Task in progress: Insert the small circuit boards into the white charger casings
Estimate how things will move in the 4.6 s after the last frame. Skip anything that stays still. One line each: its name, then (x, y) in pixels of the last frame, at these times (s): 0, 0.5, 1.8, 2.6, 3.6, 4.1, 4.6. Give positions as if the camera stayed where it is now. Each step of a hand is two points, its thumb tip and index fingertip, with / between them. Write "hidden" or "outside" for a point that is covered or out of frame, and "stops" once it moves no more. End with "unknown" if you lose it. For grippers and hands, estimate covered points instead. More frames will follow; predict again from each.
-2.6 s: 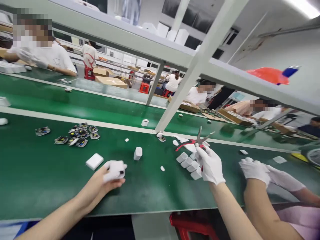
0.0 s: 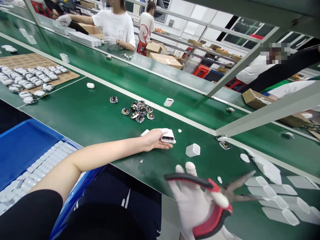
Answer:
red and black pliers: (218, 197) (185, 181) (165, 172) (165, 173) (163, 214) (186, 197) (198, 189)
white charger casing: (167, 136) (167, 137) (168, 140) (167, 141) (125, 88) (168, 136) (170, 141)
small circuit board: (168, 139) (167, 140) (169, 146) (166, 147) (165, 170) (178, 162) (178, 166)
left hand: (167, 131)/(172, 136) (167, 133)/(171, 137) (171, 135)/(168, 137) (172, 140)/(169, 140) (153, 91)/(151, 93) (172, 142)/(175, 130) (174, 149)/(180, 140)
right hand: (224, 222)/(214, 202) (194, 185)/(175, 185) (161, 185)/(152, 186) (160, 187)/(160, 195) (155, 222)/(151, 224) (207, 218)/(174, 196) unknown

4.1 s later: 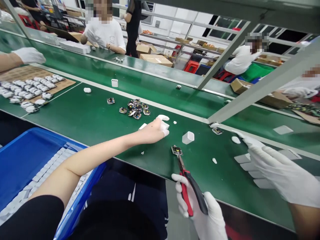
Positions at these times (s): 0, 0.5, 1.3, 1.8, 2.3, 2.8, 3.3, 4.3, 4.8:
red and black pliers: (186, 176) (195, 170) (206, 164) (208, 147) (208, 152) stops
white charger casing: (164, 127) (166, 131) (169, 137) stops
small circuit board: (177, 151) (177, 153) (178, 154) (179, 155) (183, 156) (186, 157) (189, 161) (173, 166) (185, 171)
left hand: (168, 131)/(169, 120) (172, 139)/(176, 131) (172, 163)/(175, 160) (176, 158)/(178, 155) (182, 151)/(182, 148) (182, 158)/(185, 151) (187, 165)/(189, 153) (179, 174)/(177, 161) (182, 171)/(187, 155)

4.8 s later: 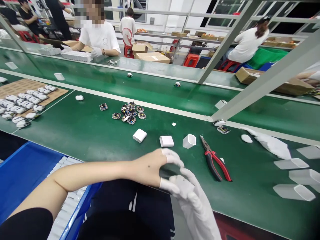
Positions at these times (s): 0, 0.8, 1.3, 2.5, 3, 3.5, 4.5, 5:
white charger casing: (166, 141) (162, 158) (161, 158) (153, 170) (152, 170) (152, 169) (156, 176) (146, 169)
small circuit board: (184, 186) (185, 182) (181, 175) (156, 169) (154, 168) (154, 168) (156, 174) (147, 169)
left hand: (179, 188)/(184, 167) (156, 154)/(156, 155) (162, 170)/(163, 152) (158, 178)/(155, 162) (154, 177)/(155, 162) (152, 176)/(151, 168) (158, 177)/(158, 164) (154, 181)/(148, 159)
right hand: (189, 191)/(179, 173) (188, 175)/(180, 164) (191, 174)/(182, 164) (157, 173)/(157, 155) (155, 171)/(153, 156) (153, 172)/(153, 155) (152, 169)/(154, 160) (198, 157)/(216, 149)

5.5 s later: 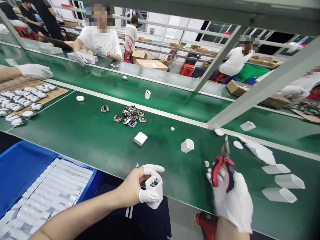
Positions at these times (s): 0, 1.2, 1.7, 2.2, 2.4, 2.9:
red and black pliers: (224, 163) (206, 162) stops
white charger casing: (154, 190) (156, 184) (163, 203) (162, 206) (154, 205) (138, 147)
small circuit board: (154, 183) hidden hidden hidden hidden (141, 147)
left hand: (161, 204)/(160, 184) (156, 189)/(174, 184) (149, 208)/(150, 195) unknown
right hand: (230, 170)/(220, 163) (155, 182)/(154, 166) (155, 209)/(160, 202) (160, 211)/(159, 203) (154, 208)/(157, 191) (139, 152)/(138, 137)

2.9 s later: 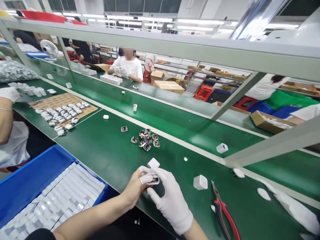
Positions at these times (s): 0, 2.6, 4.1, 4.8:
white charger casing: (153, 179) hidden (168, 131) (168, 131)
small circuit board: (154, 179) hidden (169, 130) (169, 130)
small circuit board: hidden hidden (145, 139) (165, 162)
left hand: (155, 176)/(153, 174) (162, 168)/(163, 162) (145, 141)/(146, 135) (164, 157)/(162, 153)

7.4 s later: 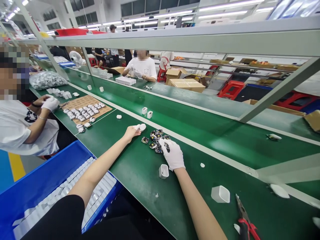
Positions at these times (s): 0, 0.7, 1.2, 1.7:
small circuit board: (142, 127) (167, 163) (163, 167) (151, 137)
left hand: (141, 125)/(142, 128) (166, 163)/(169, 166) (161, 162)/(159, 171) (150, 138)/(149, 135)
right hand: (163, 144)/(163, 141) (168, 163)/(165, 159) (167, 169)/(163, 160) (189, 187)/(179, 187)

